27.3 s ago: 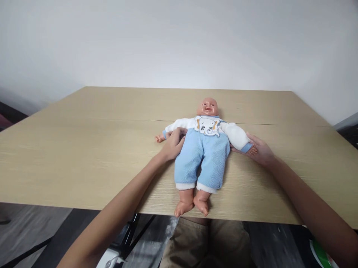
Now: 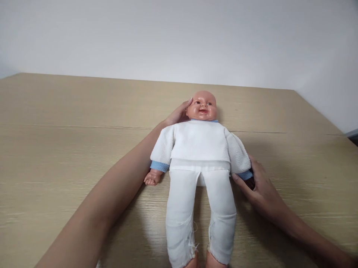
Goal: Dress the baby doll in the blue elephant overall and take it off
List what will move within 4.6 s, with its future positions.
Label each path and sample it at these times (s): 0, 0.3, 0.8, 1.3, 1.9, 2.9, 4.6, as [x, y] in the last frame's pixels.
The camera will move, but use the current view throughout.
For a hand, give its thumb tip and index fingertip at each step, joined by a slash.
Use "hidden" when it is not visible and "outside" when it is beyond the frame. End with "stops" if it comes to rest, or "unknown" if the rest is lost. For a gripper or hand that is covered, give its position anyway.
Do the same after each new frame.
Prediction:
left hand: [193, 97]/[205, 104] [195, 99]/[205, 103] [196, 99]/[204, 105] [196, 100]/[204, 104] [197, 100]/[206, 105] [197, 99]/[205, 107] [185, 102]/[189, 105]

